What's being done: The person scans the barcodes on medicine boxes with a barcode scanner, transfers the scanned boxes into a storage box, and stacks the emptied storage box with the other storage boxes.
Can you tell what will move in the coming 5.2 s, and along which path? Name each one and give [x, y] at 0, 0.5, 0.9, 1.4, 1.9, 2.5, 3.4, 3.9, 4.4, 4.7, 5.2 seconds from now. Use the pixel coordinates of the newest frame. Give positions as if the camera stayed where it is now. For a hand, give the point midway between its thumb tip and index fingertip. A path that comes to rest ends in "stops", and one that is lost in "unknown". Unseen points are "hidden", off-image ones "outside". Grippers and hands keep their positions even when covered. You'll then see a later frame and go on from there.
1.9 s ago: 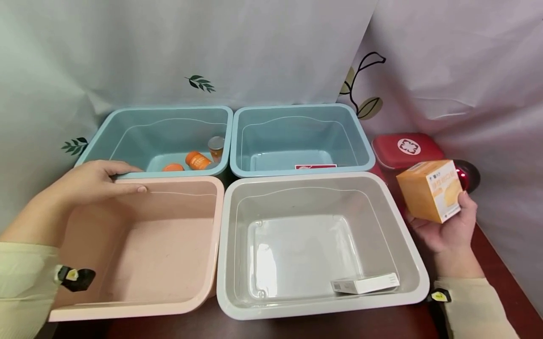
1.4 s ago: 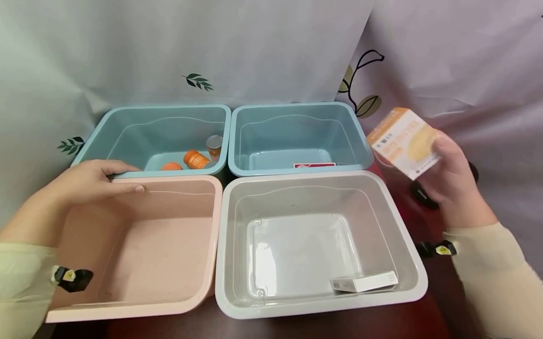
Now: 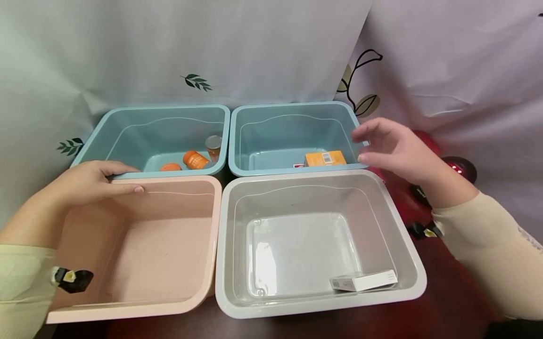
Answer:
white and green medicine box: [365, 281] [365, 281] [365, 281] [365, 281] [348, 270] [332, 233] [410, 182] [436, 192] [432, 206] [433, 207] [433, 172]
right hand: [356, 146] [354, 205] [348, 253] [347, 274] [353, 268] [345, 233] [433, 181] [458, 198] [451, 214] [452, 214] [454, 176]

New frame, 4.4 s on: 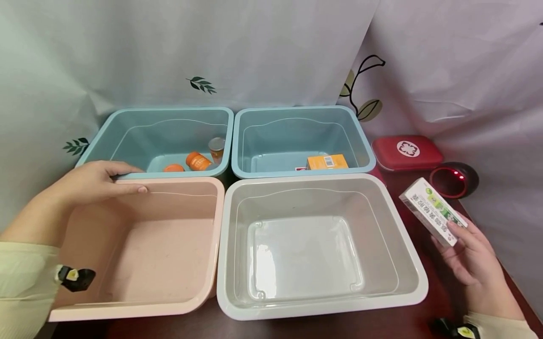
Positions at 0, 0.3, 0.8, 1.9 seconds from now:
white and green medicine box: [434, 211] [435, 212] [435, 177] [342, 116]
right hand: [453, 219] [454, 219] [456, 181] [356, 109]

